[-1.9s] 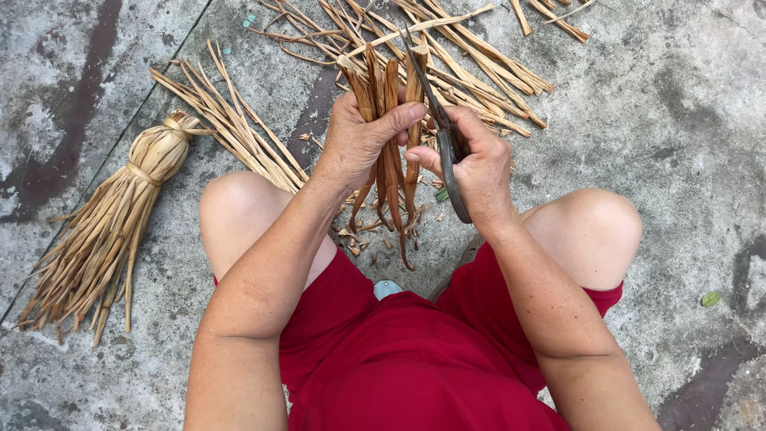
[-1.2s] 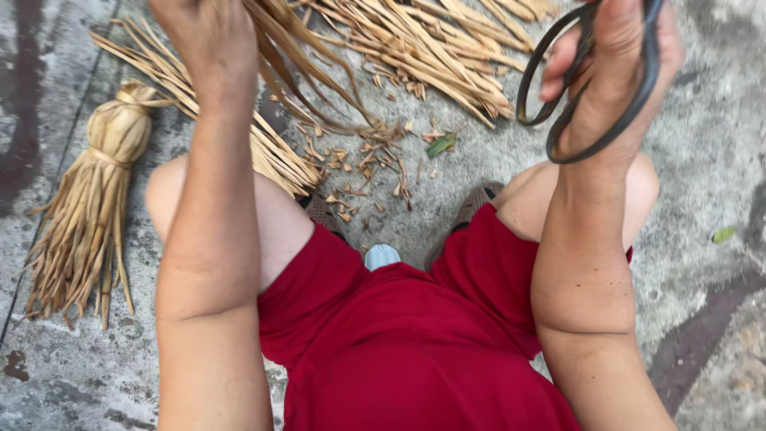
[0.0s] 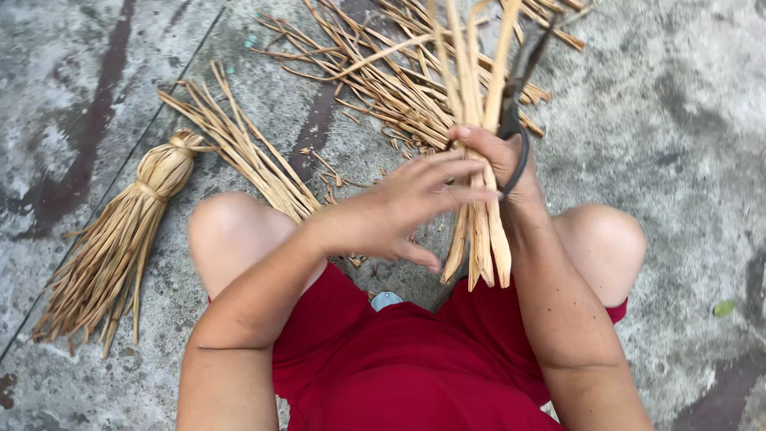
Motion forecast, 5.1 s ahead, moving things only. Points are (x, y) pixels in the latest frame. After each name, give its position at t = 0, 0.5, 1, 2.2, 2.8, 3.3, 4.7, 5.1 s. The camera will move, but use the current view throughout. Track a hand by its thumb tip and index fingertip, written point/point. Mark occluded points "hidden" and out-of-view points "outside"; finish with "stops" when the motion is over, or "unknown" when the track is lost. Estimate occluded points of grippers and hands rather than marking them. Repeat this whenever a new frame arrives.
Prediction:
large dark metal scissors: (512, 105) (387, 184) (388, 199) (434, 136) (450, 126) (471, 124) (465, 127) (461, 130)
bunch of dried stalks: (478, 150) (349, 147) (279, 132) (331, 144) (334, 134) (349, 150) (307, 131) (314, 144)
left hand: (429, 264)/(481, 195) (331, 92)/(353, 61) (246, 46)/(268, 26) (354, 113)/(378, 110) (358, 116)/(373, 124) (379, 157)/(380, 130) (323, 128)/(341, 119) (337, 148)/(352, 142)
right hand: (464, 131)/(456, 127) (362, 210)/(373, 178) (361, 217)/(369, 178) (398, 166)/(425, 119) (415, 158)/(436, 121) (442, 161)/(454, 126) (436, 150)/(443, 141) (441, 158)/(441, 139)

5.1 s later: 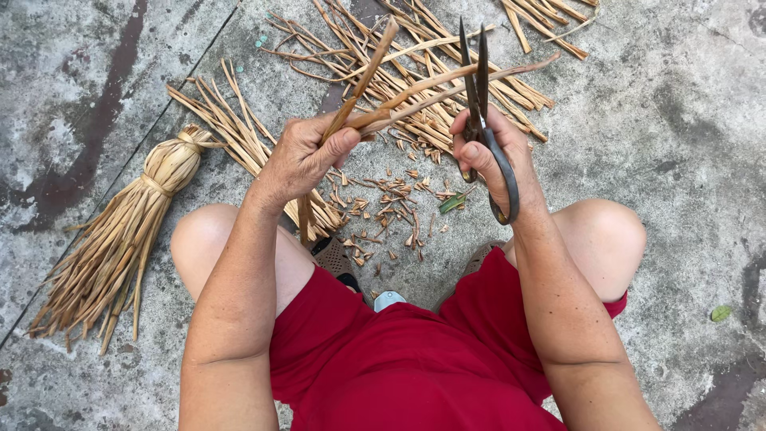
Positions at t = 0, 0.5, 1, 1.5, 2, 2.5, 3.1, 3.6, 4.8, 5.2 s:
large dark metal scissors: (479, 120) (523, 109) (509, 109) (391, 156) (490, 92) (531, 91) (555, 90) (617, 90) (602, 112) (633, 131)
bunch of dried stalks: (333, 132) (304, 117) (311, 127) (350, 131) (459, 112) (299, 123) (273, 155) hidden hidden hidden
small bunch of dried stalks: hidden hidden hidden hidden hidden hidden hidden hidden (469, 129) (479, 167)
left hand: (357, 135)/(369, 132) (324, 109)/(344, 109) (324, 111)/(350, 114) (327, 87)/(363, 97) (449, 209)/(430, 143) (299, 83)/(297, 90) (299, 158)/(256, 160) (444, 137)/(453, 122) (474, 138)/(479, 142) (451, 190)/(466, 190)
right hand: (460, 146)/(457, 130) (492, 121)/(491, 111) (486, 112)/(486, 115) (362, 198)/(383, 161) (440, 101)/(454, 89) (510, 87)/(509, 93) (545, 101)/(538, 104) (614, 106)/(593, 111) (563, 112)/(586, 101) (575, 123)/(593, 103)

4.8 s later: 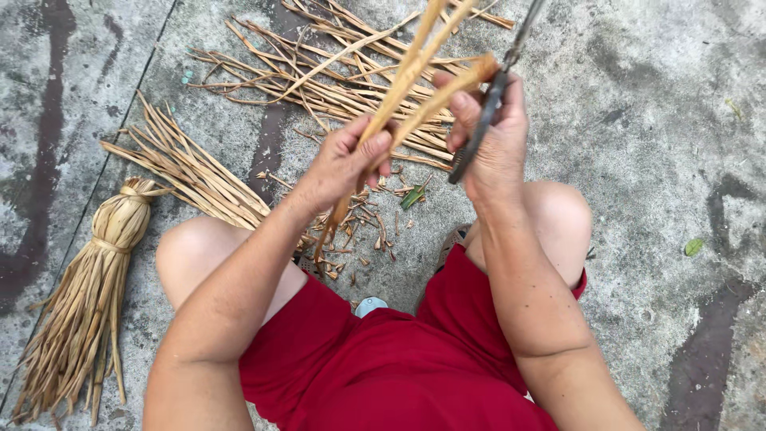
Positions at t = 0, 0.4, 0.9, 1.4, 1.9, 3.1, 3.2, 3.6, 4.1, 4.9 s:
large dark metal scissors: (500, 84) (525, 98) (402, 123) (434, 112) (438, 116) (440, 124) (440, 125) (436, 126) (424, 129) (415, 140)
small bunch of dried stalks: (383, 126) (396, 164) (358, 187) (317, 152) (349, 161) (347, 167) (346, 171) (339, 170) (324, 174) (334, 179)
left hand: (388, 134)/(399, 136) (377, 192)/(397, 186) (359, 183)/(372, 180) (327, 152)/(340, 144) (354, 160)/(372, 145) (366, 175)/(365, 155) (365, 171)/(366, 158) (360, 171)/(357, 153) (347, 163)/(348, 149) (363, 176)/(352, 150)
right hand: (460, 92)/(485, 75) (467, 102)/(484, 78) (360, 141)/(381, 110) (396, 114)/(401, 93) (391, 137)/(405, 97) (383, 148)/(404, 107) (384, 149)/(404, 105) (378, 153)/(401, 102) (371, 152)/(393, 108) (362, 162)/(386, 118)

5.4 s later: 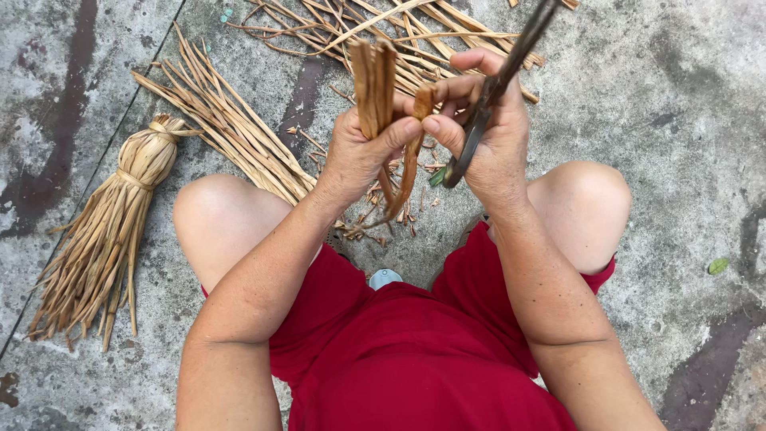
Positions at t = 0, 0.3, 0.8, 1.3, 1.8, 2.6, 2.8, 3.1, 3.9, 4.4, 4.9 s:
large dark metal scissors: (491, 93) (434, 116) (414, 123) (410, 121) (409, 118) (429, 114) (444, 94) (463, 82) (391, 107) (393, 49) outside
small bunch of dried stalks: (389, 126) (357, 114) (353, 116) (355, 116) (355, 117) (363, 127) (361, 127) (383, 119) (344, 175) (351, 146) (326, 85)
left hand: (414, 125)/(417, 113) (381, 94)/(382, 82) (375, 94)/(376, 92) (376, 90)/(378, 88) (379, 96)/(379, 96) (388, 107)/(387, 106) (383, 103)/(386, 104) (386, 107)/(408, 85) (361, 170)/(391, 173) (355, 133)/(371, 92) (360, 60)/(358, 42)
right hand: (422, 123)/(459, 66) (390, 168)/(424, 100) (371, 175)/(412, 115) (367, 168)/(404, 122) (369, 165)/(397, 128) (390, 137)/(413, 122) (396, 129)/(419, 110) (408, 111)/(434, 94) (346, 131)/(362, 87) (355, 86)/(374, 40) (352, 8)/outside

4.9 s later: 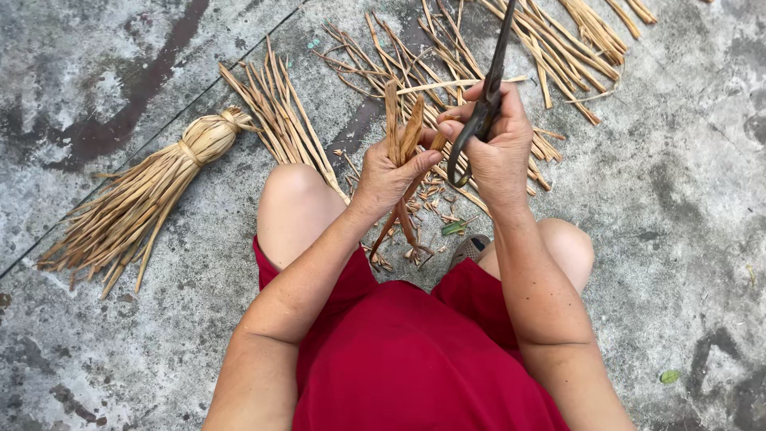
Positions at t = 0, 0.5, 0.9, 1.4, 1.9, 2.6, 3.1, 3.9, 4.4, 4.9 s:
large dark metal scissors: (485, 110) (456, 133) (440, 137) (440, 145) (487, 130) (501, 120) (481, 139) (444, 144) (464, 135) (451, 134)
small bunch of dried stalks: (405, 162) (398, 139) (394, 143) (394, 145) (419, 148) (423, 156) (411, 151) (407, 156) (406, 156) (415, 153)
left hand: (433, 152)/(434, 138) (414, 114)/(415, 104) (410, 119)/(410, 114) (413, 121)/(412, 120) (439, 142)/(437, 120) (443, 160)/(430, 131) (428, 136)/(426, 128) (420, 136)/(423, 127) (418, 134)/(421, 126) (421, 134)/(421, 102)
right hand: (442, 124)/(469, 94) (423, 168)/(457, 108) (404, 174)/(439, 117) (411, 168)/(433, 129) (445, 145)/(471, 117) (456, 138)/(482, 110) (441, 150)/(461, 116) (410, 175)/(438, 130) (423, 156)/(442, 132) (420, 153)/(432, 131)

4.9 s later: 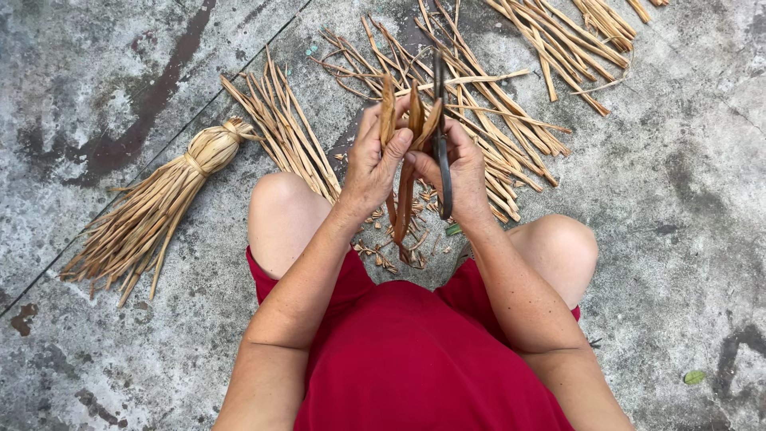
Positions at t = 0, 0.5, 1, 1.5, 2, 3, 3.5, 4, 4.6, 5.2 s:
large dark metal scissors: (439, 134) (463, 135) (386, 197) (439, 170) (468, 125) (465, 122) (521, 117) (478, 126) (492, 115) (549, 103)
small bunch of dried stalks: (403, 156) (435, 140) (356, 131) (318, 107) (348, 107) (360, 120) (344, 111) (345, 114) (352, 157) (340, 166)
left hand: (406, 136)/(407, 103) (397, 146)/(401, 128) (347, 88)/(373, 85) (311, 65)/(327, 51) (352, 101)/(377, 100) (366, 119)/(374, 132) (345, 110)/(360, 114) (343, 112)/(357, 118) (349, 159)/(359, 168) (336, 169)/(346, 177)
right hand: (409, 155)/(420, 132) (428, 142)/(449, 117) (380, 204)/(379, 178) (419, 190)/(419, 149) (439, 153)/(456, 114) (437, 146)/(452, 126) (486, 118)/(496, 111) (443, 133)/(464, 124) (478, 118)/(472, 107) (521, 101)/(526, 96)

